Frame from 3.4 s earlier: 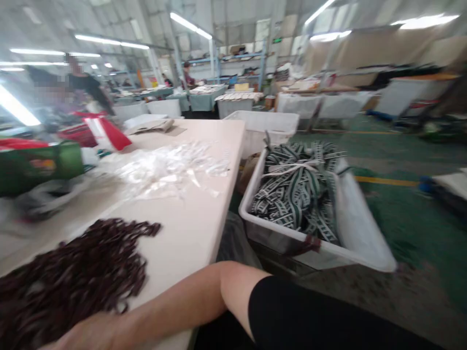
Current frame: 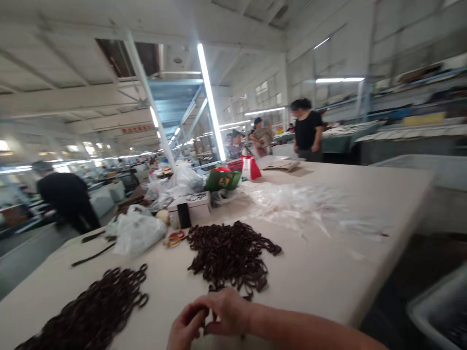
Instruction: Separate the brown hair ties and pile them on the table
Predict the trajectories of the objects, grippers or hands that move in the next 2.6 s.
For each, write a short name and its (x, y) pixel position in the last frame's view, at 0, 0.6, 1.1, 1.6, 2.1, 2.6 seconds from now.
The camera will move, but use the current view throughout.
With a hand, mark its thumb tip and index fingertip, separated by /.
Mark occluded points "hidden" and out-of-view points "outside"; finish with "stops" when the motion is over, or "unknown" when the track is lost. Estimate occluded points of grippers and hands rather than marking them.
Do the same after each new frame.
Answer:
left hand: (205, 310)/(203, 310) (194, 305)/(194, 313) (204, 316)/(200, 321) (193, 316)/(193, 319) (199, 314)/(197, 317) (198, 315)/(200, 308)
right hand: (202, 340)/(189, 317) (204, 311)/(193, 308) (208, 307)/(203, 308) (206, 313)/(202, 315) (208, 305)/(207, 308) (208, 299)/(203, 300)

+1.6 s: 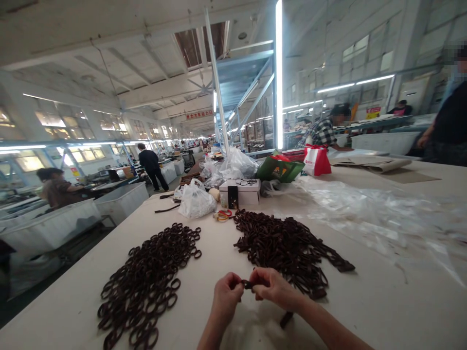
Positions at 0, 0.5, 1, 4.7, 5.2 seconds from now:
right hand: (255, 291)/(251, 290) (258, 285)/(256, 287) (258, 279)/(252, 278) unknown

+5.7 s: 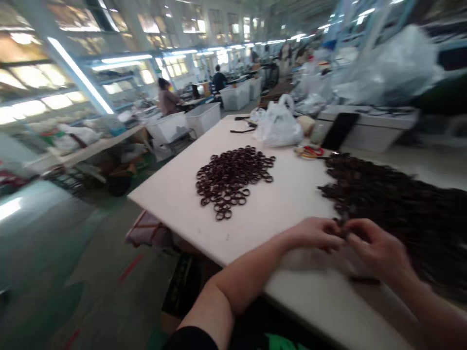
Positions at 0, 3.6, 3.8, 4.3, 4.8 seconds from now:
brown hair tie: (343, 231) (314, 208) (275, 189) hidden hidden
brown hair tie: (365, 281) (365, 281) (365, 281) (361, 274) (338, 226)
left hand: (344, 245)/(339, 239) (306, 207)/(303, 203) (286, 195)/(284, 191) (352, 272)/(348, 273) unknown
right hand: (340, 231)/(342, 229) (347, 227)/(347, 222) (383, 220)/(375, 215) (389, 224)/(378, 219) (333, 250)/(332, 223)

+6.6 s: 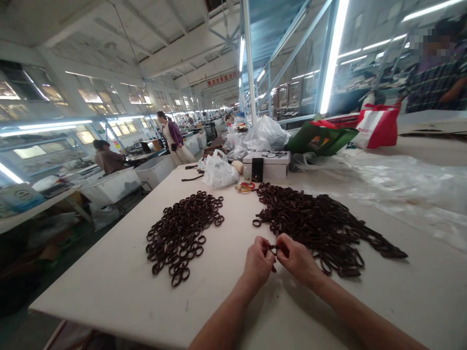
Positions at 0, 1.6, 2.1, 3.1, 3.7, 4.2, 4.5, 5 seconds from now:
brown hair tie: (274, 250) (220, 237) stops
brown hair tie: (265, 247) (265, 247) (265, 247) (271, 243) (271, 245) (277, 250) (273, 250) (272, 249)
left hand: (271, 254)/(269, 248) (218, 224)/(212, 218) (248, 222)/(248, 219) (274, 251)/(271, 249) (275, 248)/(268, 248) (279, 257)/(275, 255) (270, 252)/(268, 251) (275, 249)/(271, 250)
right hand: (280, 251)/(279, 250) (303, 228)/(298, 226) (302, 230)/(297, 228) (272, 255)/(268, 236) (273, 251)/(265, 244) (278, 250)/(274, 249) (277, 249)/(276, 253) (280, 252)/(279, 254)

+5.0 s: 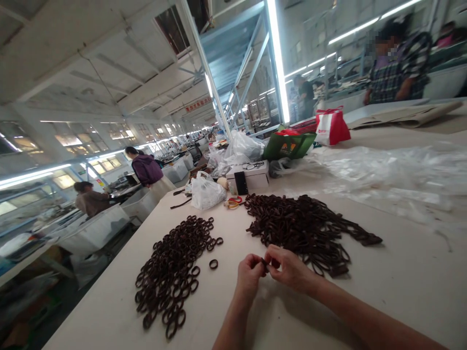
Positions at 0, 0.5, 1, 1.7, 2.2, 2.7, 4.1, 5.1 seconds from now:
brown hair tie: (265, 264) (263, 256) (263, 260) (266, 261) (209, 246) hidden hidden hidden
brown hair tie: hidden hidden hidden hidden hidden (272, 252) (266, 261) (265, 259)
left hand: (265, 264)/(263, 265) (261, 261)/(258, 259) (260, 261)/(257, 260) (266, 262)/(265, 262) (215, 248)/(214, 245) (247, 253)/(246, 250) (264, 265)/(262, 265) (262, 264)/(262, 258)
right hand: (271, 266)/(270, 268) (273, 258)/(267, 254) (269, 262)/(267, 261) (271, 262)/(268, 261) (275, 247)/(272, 247) (277, 250)/(277, 252) (273, 263)/(270, 267) (273, 261)/(269, 260)

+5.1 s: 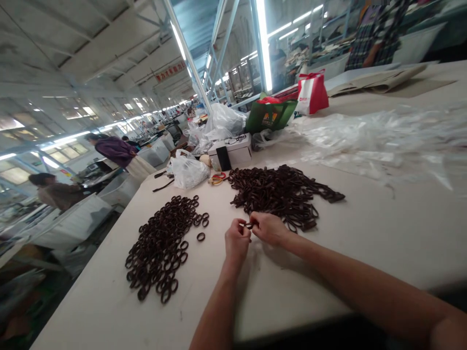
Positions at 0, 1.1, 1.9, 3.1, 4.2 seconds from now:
brown hair tie: hidden (236, 203) (247, 225) (246, 227) (228, 220)
left hand: (245, 230)/(245, 225) (237, 205)/(238, 204) (247, 224)/(250, 227) (244, 225)/(243, 227) (223, 223)/(222, 220)
right hand: (255, 226)/(252, 226) (260, 211)/(255, 211) (249, 231)/(244, 223) (253, 229)/(251, 230) (255, 219)/(253, 215)

